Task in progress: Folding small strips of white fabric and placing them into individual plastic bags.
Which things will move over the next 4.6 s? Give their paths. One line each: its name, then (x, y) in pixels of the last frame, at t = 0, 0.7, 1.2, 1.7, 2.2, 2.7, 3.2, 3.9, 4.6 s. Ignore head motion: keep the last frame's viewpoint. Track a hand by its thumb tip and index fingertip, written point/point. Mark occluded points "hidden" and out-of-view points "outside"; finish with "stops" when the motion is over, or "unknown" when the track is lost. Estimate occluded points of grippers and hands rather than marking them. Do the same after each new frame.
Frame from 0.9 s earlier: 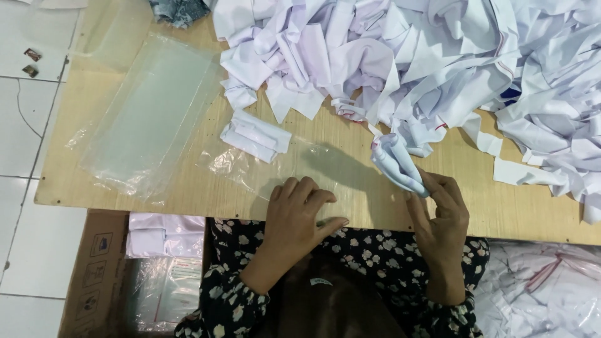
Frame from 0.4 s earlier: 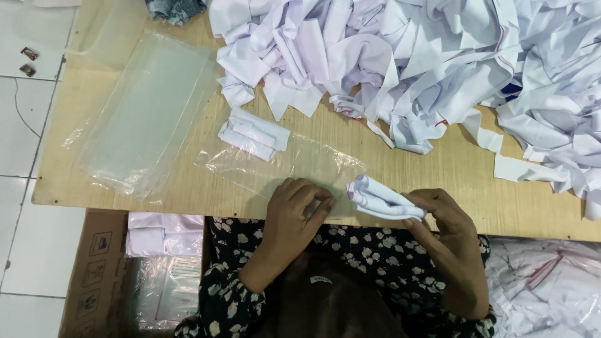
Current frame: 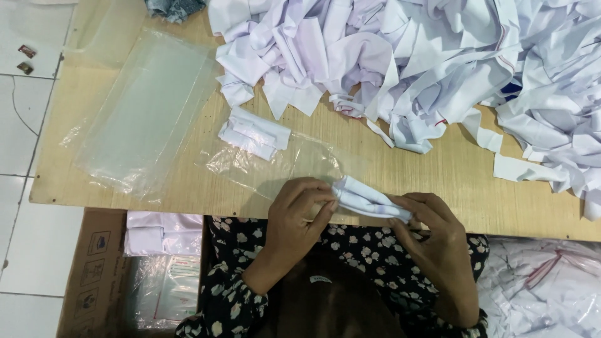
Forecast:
folded white fabric strip: (370, 200) (278, 194) (264, 184) (257, 176) (247, 170) (218, 171) (228, 172) (219, 142) (219, 139)
clear plastic bag with folded fabric: (277, 169) (266, 170) (264, 170) (274, 170) (275, 175) (262, 174) (274, 175) (260, 136) (272, 131)
left hand: (336, 205)/(331, 199) (339, 218)/(334, 216) (335, 215)/(329, 212) (334, 216)/(330, 210) (307, 218)/(286, 165) (313, 235)/(300, 170) (321, 231)/(293, 167) (328, 178)/(303, 130) (288, 141)/(275, 106)
right hand: (392, 225)/(393, 198) (328, 219)/(325, 200) (319, 219)/(308, 203) (336, 223)/(325, 210) (345, 239)/(331, 227) (323, 232)/(300, 214) (360, 214)/(345, 205) (345, 175)/(340, 143) (335, 155)/(344, 143)

